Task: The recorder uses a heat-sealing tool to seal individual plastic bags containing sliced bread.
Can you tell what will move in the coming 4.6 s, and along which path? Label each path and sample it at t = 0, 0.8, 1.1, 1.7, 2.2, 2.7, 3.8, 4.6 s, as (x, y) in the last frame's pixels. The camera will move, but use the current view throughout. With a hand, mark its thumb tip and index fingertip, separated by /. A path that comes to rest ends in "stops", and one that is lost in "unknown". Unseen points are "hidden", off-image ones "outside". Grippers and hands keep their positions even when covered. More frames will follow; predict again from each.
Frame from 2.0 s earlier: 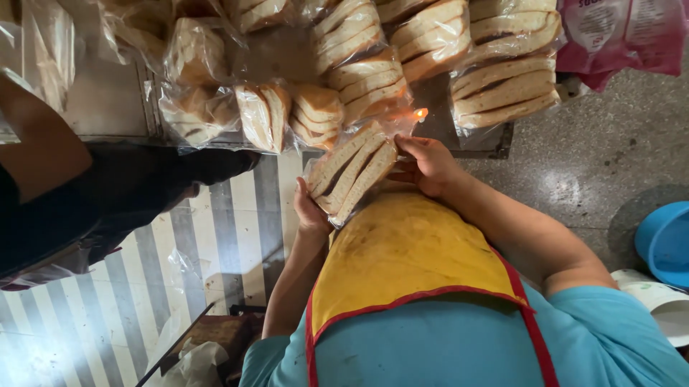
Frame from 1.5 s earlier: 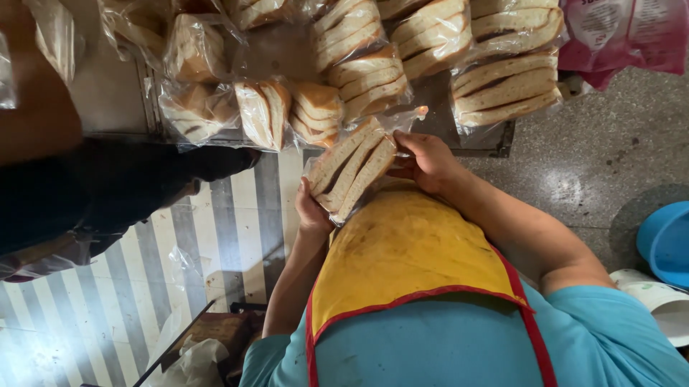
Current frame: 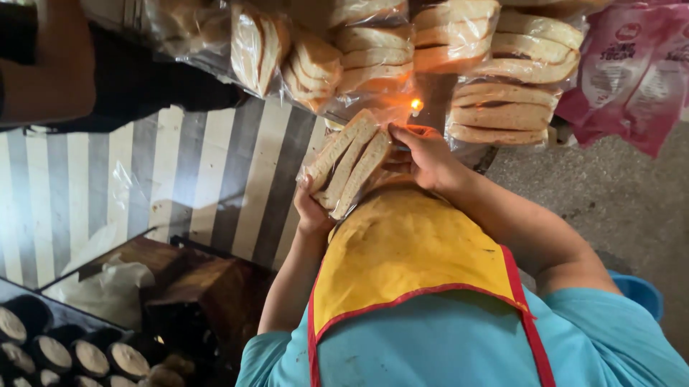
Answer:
clear bag of sliced bread: (347, 163) (346, 168) (346, 167) (346, 168) (345, 169) (350, 165) (351, 166) (346, 178)
left hand: (306, 176)/(331, 152) (304, 179)/(326, 153) (304, 180)/(324, 155) (310, 185)/(325, 157) (312, 186)/(327, 157) (316, 181)/(335, 157) (319, 186)/(329, 155) (320, 195)/(326, 160)
right hand: (396, 126)/(387, 133) (395, 132)/(384, 138) (394, 132)/(383, 137) (391, 131)/(382, 136) (389, 129)/(379, 137) (392, 127)/(383, 134) (393, 126)/(383, 133) (384, 143)/(378, 146)

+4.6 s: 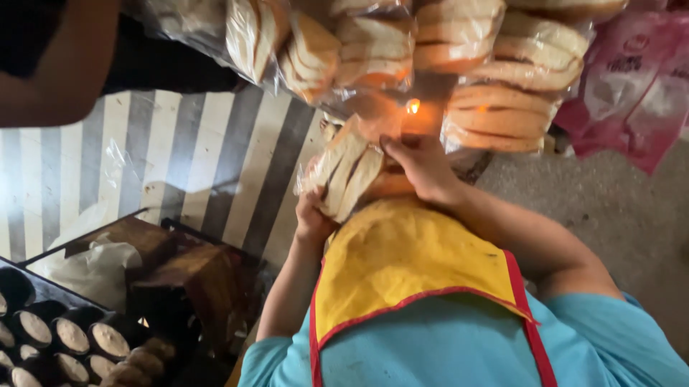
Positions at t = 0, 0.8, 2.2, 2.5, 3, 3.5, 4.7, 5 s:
clear bag of sliced bread: (344, 172) (350, 186) (360, 220) (360, 225) (373, 236) (395, 224) (392, 220) (383, 218)
left hand: (317, 188)/(324, 152) (350, 208)/(349, 154) (344, 232)/(330, 193) (339, 233)/(328, 204) (356, 233)/(358, 199) (353, 228)/(356, 206) (358, 215)/(363, 196) (354, 216)/(359, 194)
right hand: (386, 138)/(379, 141) (370, 231)/(366, 214) (372, 244)/(397, 231) (373, 247)/(399, 232) (360, 232)/(351, 177) (478, 194)/(450, 179) (400, 211)/(375, 178) (404, 211)/(416, 198)

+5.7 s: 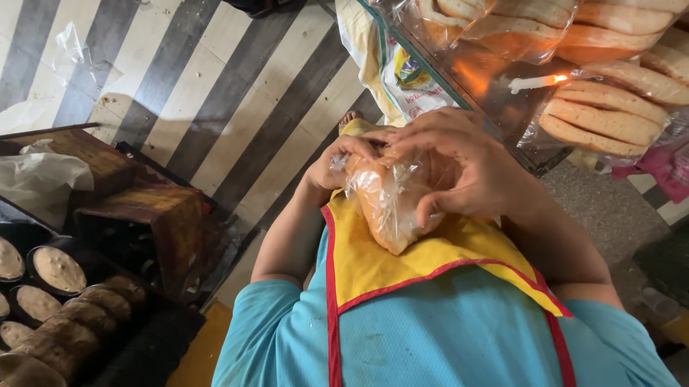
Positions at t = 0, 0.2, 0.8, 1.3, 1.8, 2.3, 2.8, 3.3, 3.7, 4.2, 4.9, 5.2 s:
clear bag of sliced bread: (398, 197) (398, 196) (400, 176) (401, 183) (422, 159) (452, 119) (469, 109) (468, 112) (457, 128) (403, 142) outside outside
left hand: (359, 186)/(371, 164) (363, 185)/(374, 163) (366, 175)/(378, 148) (366, 174)/(380, 148) (372, 166)/(390, 136) (397, 129)/(419, 105) (413, 114)/(429, 101) (412, 116)/(429, 99) (397, 126)/(424, 106) (353, 120)/(379, 107) outside outside
right hand: (412, 220)/(395, 161) (407, 206)/(405, 179) (419, 175)/(434, 158) (437, 205)/(442, 198) (457, 174)/(471, 166) (485, 138)/(499, 136) (513, 127)/(528, 127) (510, 129)/(523, 127) (481, 129)/(495, 126) (445, 140)/(448, 111) outside outside

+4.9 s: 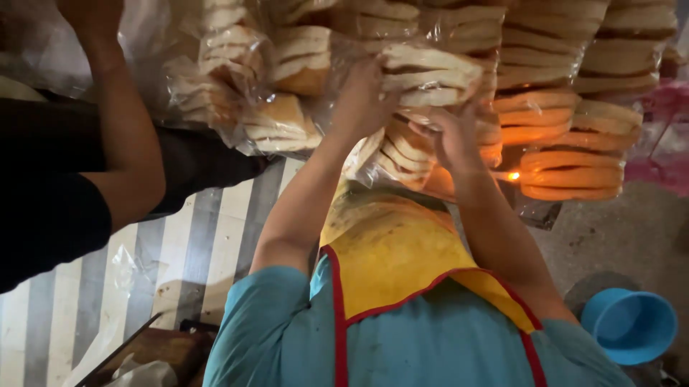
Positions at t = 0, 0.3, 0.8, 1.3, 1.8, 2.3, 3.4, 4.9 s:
clear bag of sliced bread: (428, 77) (396, 69) stops
clear bag of sliced bread: (384, 19) (384, 19) (447, 12) (478, 166) (475, 196) (490, 191) (488, 267) (458, 232)
left hand: (396, 93)/(381, 61) (377, 113)/(367, 87) (367, 141)/(363, 124) (393, 176)/(449, 150) (382, 184)/(408, 155) (410, 203)/(418, 178) (466, 326)/(436, 307) (442, 227)/(447, 225)
right hand: (430, 111)/(461, 80) (428, 67)/(445, 54) outside (646, 92)/(616, 99) (618, 172)/(589, 177) (622, 162)/(591, 167) (538, 327)/(564, 306) (477, 248)/(476, 239)

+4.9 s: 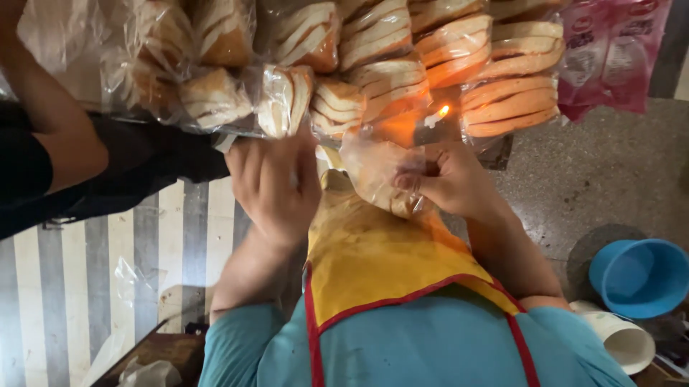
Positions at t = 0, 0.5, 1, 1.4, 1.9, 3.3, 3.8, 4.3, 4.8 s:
clear bag of sliced bread: (385, 174) (388, 164) (384, 169) (355, 161) (367, 159) (377, 155) (370, 204) (371, 230) (366, 166)
left hand: (324, 150)/(320, 142) (402, 174)/(402, 148) (397, 142)/(396, 133) (310, 115)/(358, 119) (296, 147)/(348, 136) (345, 159)/(355, 130) (325, 203)/(350, 179) (316, 180)/(333, 201) (332, 190)/(343, 149)
right hand: (401, 183)/(400, 176) (396, 170)/(404, 163) (393, 164)/(398, 165) (422, 132)/(411, 141) (421, 134)/(425, 152) (430, 132)/(420, 138) (395, 177)/(415, 178) (389, 197)/(390, 191) (403, 159)/(393, 121)

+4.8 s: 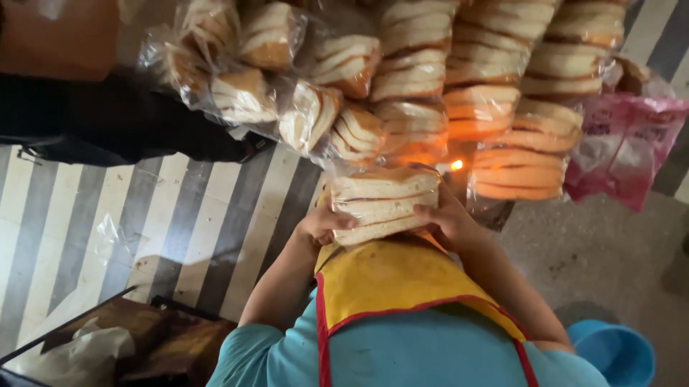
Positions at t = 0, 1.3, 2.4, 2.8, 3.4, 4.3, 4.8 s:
clear bag of sliced bread: (384, 204) (353, 20) stops
clear bag of sliced bread: hidden outside (391, 195) (412, 203) (400, 192) (414, 185) (413, 183)
left hand: (348, 221)/(363, 184) (333, 156)/(329, 136) (356, 218)/(341, 198) (408, 237)/(399, 178) (409, 230)/(409, 223) (428, 207)/(436, 170) (419, 172)/(425, 167)
right hand: (420, 205)/(415, 168) outside (451, 229)/(483, 203) (428, 224)/(466, 232) (419, 202)/(425, 187) (428, 188)/(427, 188) (415, 187)/(431, 173)

